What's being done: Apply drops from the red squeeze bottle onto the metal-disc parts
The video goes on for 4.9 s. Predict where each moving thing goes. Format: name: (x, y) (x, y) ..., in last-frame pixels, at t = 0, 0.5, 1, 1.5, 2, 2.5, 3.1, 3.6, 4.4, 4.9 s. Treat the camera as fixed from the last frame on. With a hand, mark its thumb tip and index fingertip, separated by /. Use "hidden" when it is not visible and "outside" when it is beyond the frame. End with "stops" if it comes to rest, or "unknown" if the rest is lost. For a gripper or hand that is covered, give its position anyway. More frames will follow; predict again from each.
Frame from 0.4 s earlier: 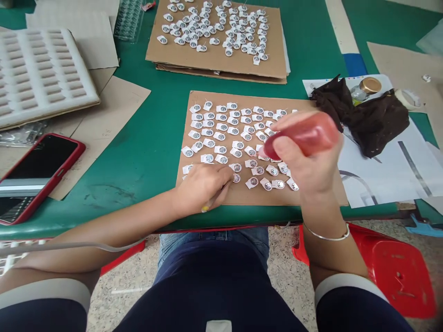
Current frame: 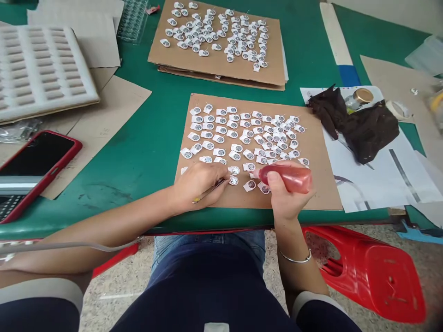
red squeeze bottle: (286, 178) (275, 174) (272, 174) (272, 176) (272, 177) (272, 178) (271, 178) (269, 179) stops
metal tweezers with yellow end: (210, 190) (212, 192) (212, 193) (213, 193) (212, 191) (212, 190) (211, 183) (210, 175) stops
right hand: (268, 173)/(279, 166) (257, 171)/(267, 165) (254, 171)/(265, 164) (254, 173)/(264, 166) (254, 173)/(263, 167) (254, 174)/(263, 167) (253, 175)/(261, 169) stops

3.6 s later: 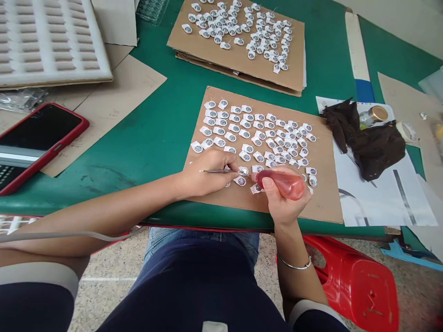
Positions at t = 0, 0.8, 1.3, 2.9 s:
red squeeze bottle: (281, 184) (277, 184) (278, 184) (431, 138)
metal tweezers with yellow end: (219, 172) (219, 169) (220, 170) (210, 170)
left hand: (235, 174)/(237, 176) (236, 174)/(238, 176) (236, 174)/(237, 176) (239, 170)/(235, 168)
right hand: (263, 179)/(271, 173) (261, 179)/(270, 172) (263, 180)/(274, 172) (395, 140)/(417, 137)

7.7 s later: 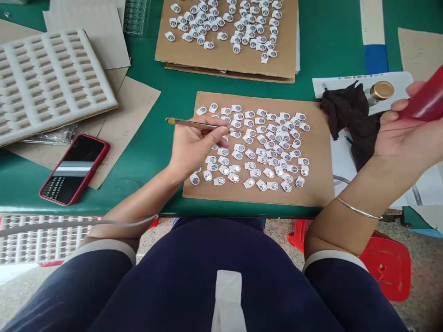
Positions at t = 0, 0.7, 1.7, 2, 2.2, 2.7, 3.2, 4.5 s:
red squeeze bottle: hidden hidden (253, 62) (253, 85) (249, 109) (231, 123) stops
metal tweezers with yellow end: (197, 125) (218, 162) (224, 168) (229, 180) (233, 190) (235, 194) stops
left hand: (231, 130)/(228, 126) (232, 158)/(232, 157) (231, 163)/(233, 162) (228, 168)/(232, 171) (230, 171)/(234, 175) (236, 170)/(235, 174) stops

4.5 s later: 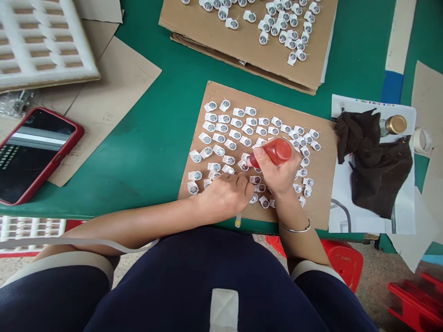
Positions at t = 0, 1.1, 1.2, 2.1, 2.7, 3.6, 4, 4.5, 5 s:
red squeeze bottle: (273, 153) (277, 150) (278, 151) (276, 153) (299, 184) (282, 184) stops
metal tweezers with yellow end: (239, 214) (238, 211) (238, 210) (228, 182) (227, 161) (225, 165) stops
left hand: (243, 185)/(242, 190) (239, 184)/(239, 190) (238, 185)/(239, 189) (241, 177)/(241, 179) (240, 166)/(238, 170) stops
right hand: (255, 149)/(261, 152) (260, 145)/(266, 150) (260, 145)/(266, 150) (255, 152)/(265, 151) (291, 183)/(299, 172) (269, 181)/(282, 175) (268, 181)/(281, 175) stops

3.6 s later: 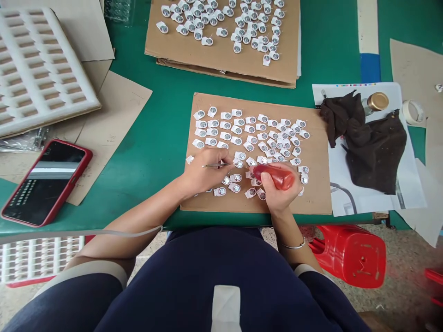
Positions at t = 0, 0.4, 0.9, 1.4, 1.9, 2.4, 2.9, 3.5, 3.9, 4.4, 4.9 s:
red squeeze bottle: (274, 174) (274, 175) (273, 175) (272, 176) (272, 175) (270, 176) (268, 175) (342, 127) (318, 137) (316, 139) (307, 139)
metal tweezers with yellow end: (218, 165) (219, 165) (218, 164) (218, 164) (219, 163) (219, 163) (218, 163) (220, 166) (221, 165) (221, 170) (223, 174)
right hand: (262, 174)/(272, 166) (261, 174)/(271, 166) (260, 175)/(270, 167) (259, 175)/(268, 167) (261, 175)/(270, 167) (258, 175)/(268, 167) (255, 176)/(263, 167) (355, 120)/(342, 112) (318, 133)/(318, 125) (317, 134)/(312, 128) (308, 134)/(303, 128)

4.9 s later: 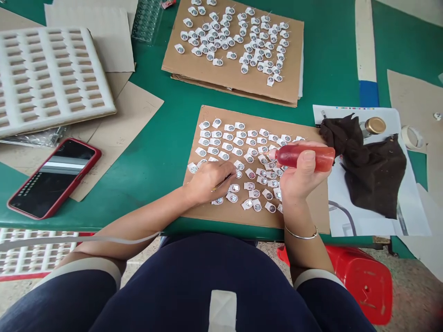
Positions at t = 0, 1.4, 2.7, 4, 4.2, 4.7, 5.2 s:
red squeeze bottle: (304, 157) (263, 157) (266, 156) stops
metal tweezers with yellow end: (222, 183) (232, 201) (231, 201) (222, 180) (223, 179) (222, 178) (222, 174)
left hand: (231, 176)/(235, 177) (233, 183)/(234, 187) (231, 183)/(234, 187) (232, 176)/(234, 178) stops
right hand: (304, 152)/(301, 146) (251, 155)/(258, 152) (253, 153)/(261, 150) (252, 158)/(262, 154) (256, 155)/(266, 153) stops

